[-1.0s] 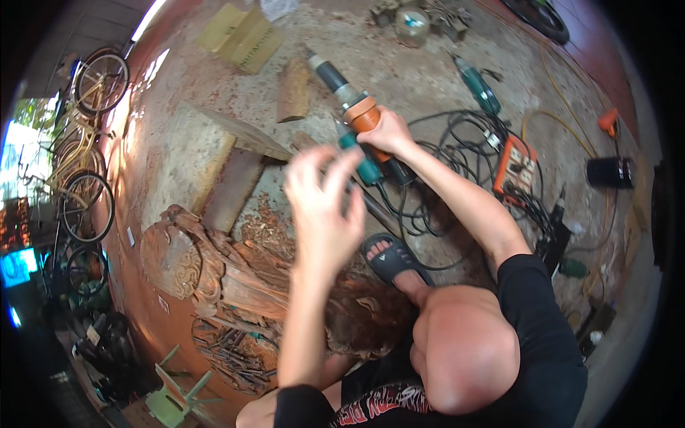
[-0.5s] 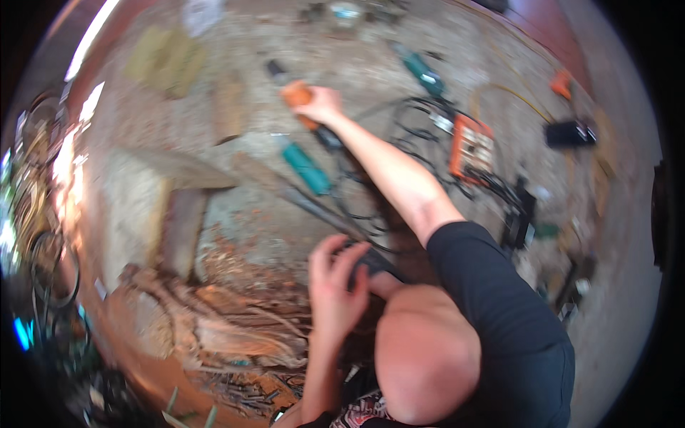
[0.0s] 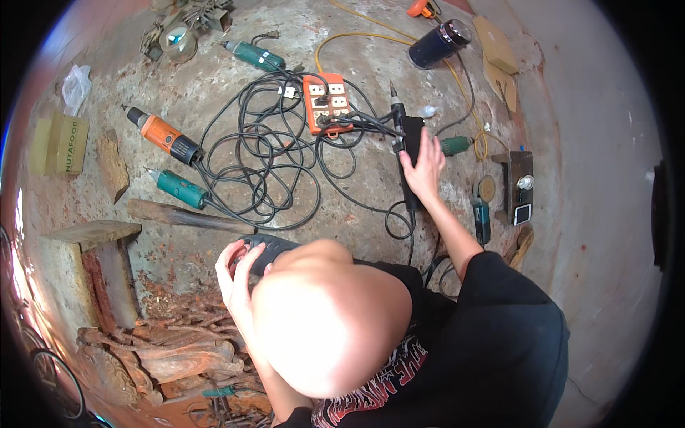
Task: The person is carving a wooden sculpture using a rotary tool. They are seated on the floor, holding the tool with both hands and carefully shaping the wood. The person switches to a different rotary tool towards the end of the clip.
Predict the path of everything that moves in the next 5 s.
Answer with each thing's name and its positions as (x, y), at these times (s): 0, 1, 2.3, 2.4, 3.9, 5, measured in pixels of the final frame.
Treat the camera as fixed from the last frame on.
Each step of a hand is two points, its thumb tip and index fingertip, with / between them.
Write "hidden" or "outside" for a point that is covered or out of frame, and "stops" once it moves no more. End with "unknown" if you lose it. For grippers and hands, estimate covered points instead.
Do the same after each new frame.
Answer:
teal rotary tool: (219, 392) (219, 392) (195, 421) outside (208, 377) (157, 356)
left hand: (273, 267)/(260, 247) outside (192, 413)/(183, 396) (196, 423)/(183, 406) (177, 376)/(161, 383) (146, 362)/(131, 369)
right hand: (402, 154)/(427, 128) (281, 245)/(260, 246) (167, 349)/(150, 341) (162, 357)/(145, 344) (261, 417)/(202, 384) (184, 404)/(144, 363)

